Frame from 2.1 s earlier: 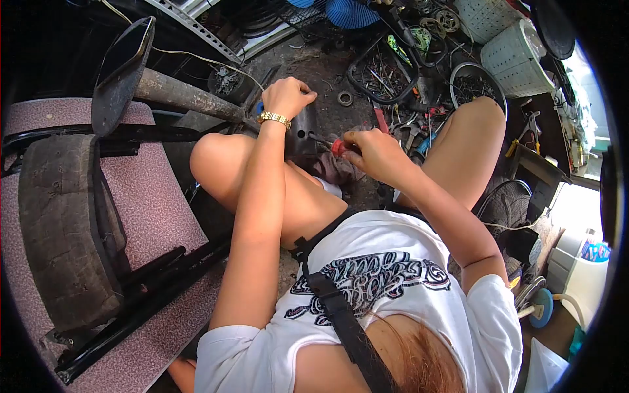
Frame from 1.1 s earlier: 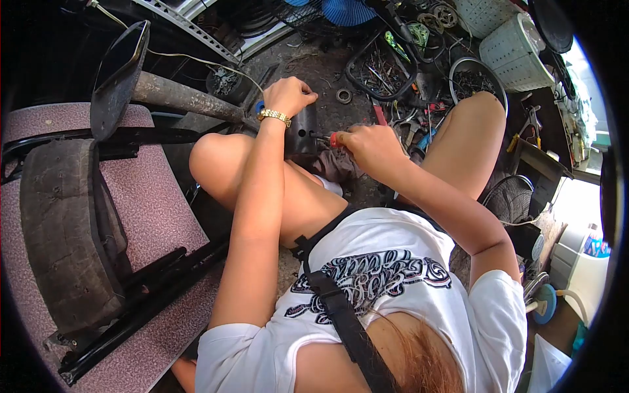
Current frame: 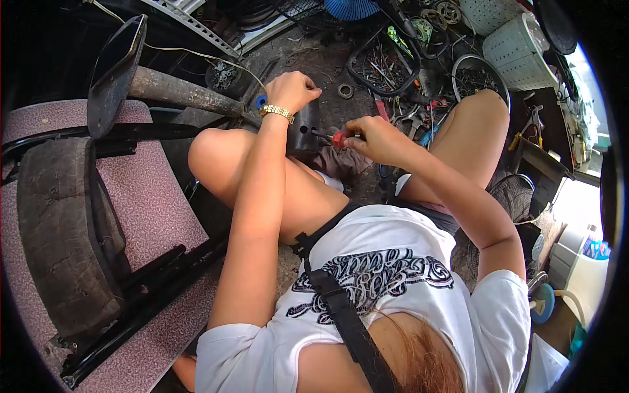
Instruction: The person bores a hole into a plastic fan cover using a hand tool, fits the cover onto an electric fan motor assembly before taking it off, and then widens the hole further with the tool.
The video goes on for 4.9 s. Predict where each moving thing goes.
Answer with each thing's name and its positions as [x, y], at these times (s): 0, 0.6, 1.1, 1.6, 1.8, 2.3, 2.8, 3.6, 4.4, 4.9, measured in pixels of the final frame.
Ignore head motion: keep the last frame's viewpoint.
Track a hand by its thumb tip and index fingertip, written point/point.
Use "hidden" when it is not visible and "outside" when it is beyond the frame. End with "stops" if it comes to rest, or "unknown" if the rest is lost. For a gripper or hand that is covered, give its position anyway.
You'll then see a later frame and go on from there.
red-handled soldering iron: [339, 140] [342, 143] [333, 143] [337, 142] [339, 140] [336, 148] [337, 148] [339, 149] [332, 148] [334, 153]
right hand: [346, 143]/[347, 136] [350, 145]/[352, 140] [336, 143]/[343, 153] [347, 151]/[342, 139] [354, 149]/[344, 139] [344, 157]/[342, 144] [344, 156]/[343, 143] [345, 156]/[343, 143] [336, 143]/[339, 153] [340, 160]/[343, 155]

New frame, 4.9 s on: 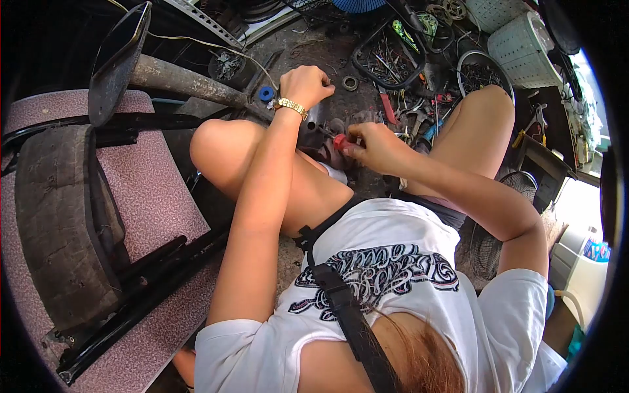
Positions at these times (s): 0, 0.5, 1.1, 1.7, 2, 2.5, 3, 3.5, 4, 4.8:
red-handled soldering iron: [340, 142] [338, 139] [337, 133] [337, 137] [339, 141] [342, 132] [338, 127] [342, 129] [343, 127] [343, 145]
right hand: [346, 150]/[349, 145] [347, 146]/[349, 138] [342, 135]/[350, 137] [348, 146]/[348, 138] [350, 153]/[347, 147] [359, 141]/[349, 136] [357, 136]/[346, 128] [359, 138]/[347, 131] [363, 134]/[349, 128] [352, 147]/[351, 150]

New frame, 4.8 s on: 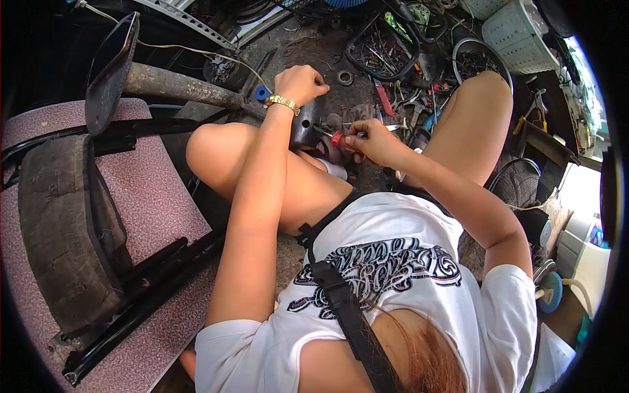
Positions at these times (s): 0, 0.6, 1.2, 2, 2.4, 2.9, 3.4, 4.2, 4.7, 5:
red-handled soldering iron: [338, 140] [338, 138] [339, 138] [335, 139] [337, 140] [337, 140] [330, 137] [335, 137] [333, 122] [336, 126]
right hand: [347, 141]/[347, 144] [346, 139]/[347, 141] [348, 142]/[348, 139] [343, 143]/[343, 138] [345, 145]/[345, 140] [342, 144]/[345, 145] [333, 135]/[337, 143] [345, 145]/[342, 138] [349, 128]/[338, 125] [348, 132]/[342, 128]

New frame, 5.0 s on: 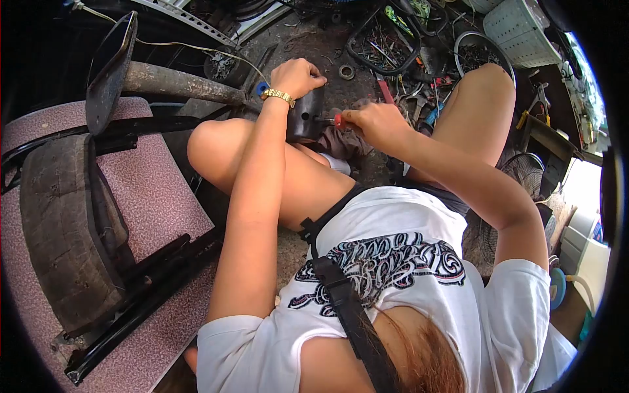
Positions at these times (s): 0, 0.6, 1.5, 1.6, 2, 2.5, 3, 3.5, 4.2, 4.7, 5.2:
red-handled soldering iron: [338, 120] [339, 121] [342, 125] [343, 127] [341, 125] [338, 131] [334, 139] [336, 136] [337, 133] [336, 116] [333, 128]
right hand: [350, 126]/[344, 122] [358, 128]/[344, 121] [352, 130]/[347, 123] [353, 132]/[348, 124] [354, 132]/[347, 127] [347, 135]/[344, 128] [339, 140]/[341, 146] [343, 139]/[343, 137] [346, 137]/[344, 130] [348, 120]/[344, 118] [341, 134]/[339, 130]

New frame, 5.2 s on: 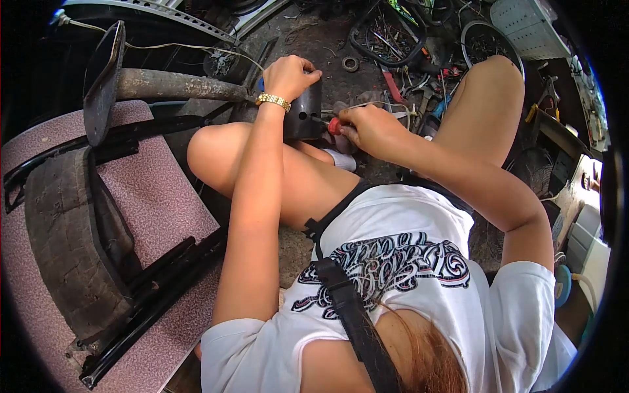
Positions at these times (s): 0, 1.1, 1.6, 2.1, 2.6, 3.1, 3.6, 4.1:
red-handled soldering iron: [335, 126] [337, 129] [334, 130] [333, 132] [334, 111] [338, 123] [333, 128] [344, 103]
left hand: [322, 74]/[310, 71] [321, 77]/[312, 72] [323, 77]/[314, 72] [320, 75]/[311, 71] [321, 75]/[312, 70] [324, 77]/[316, 72] [325, 76]/[315, 71] [309, 64]/[297, 64]
right hand: [344, 132]/[342, 128] [346, 134]/[346, 129] [339, 131]/[345, 133] [340, 132]/[344, 138] [353, 117]/[342, 113] [347, 127]/[343, 120] [340, 126]/[344, 135] [357, 103]/[354, 94]

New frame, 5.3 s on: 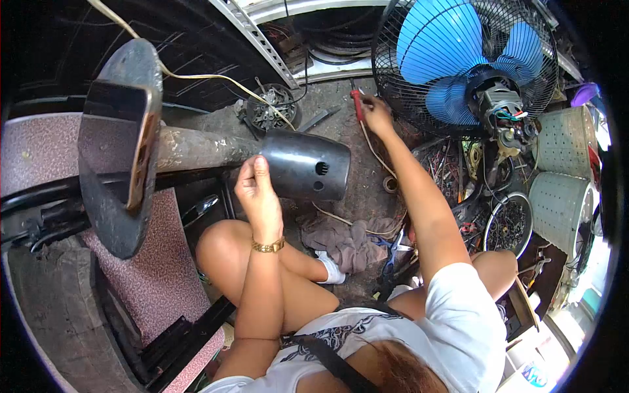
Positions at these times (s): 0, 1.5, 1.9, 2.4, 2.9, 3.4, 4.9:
black plastic fan motor cover: [304, 166] hidden hidden [370, 200] [363, 201] [369, 201] [364, 201]
blue-handled scissors: [390, 263] [390, 263] [390, 263] [395, 240] [416, 244] [391, 215] [389, 220]

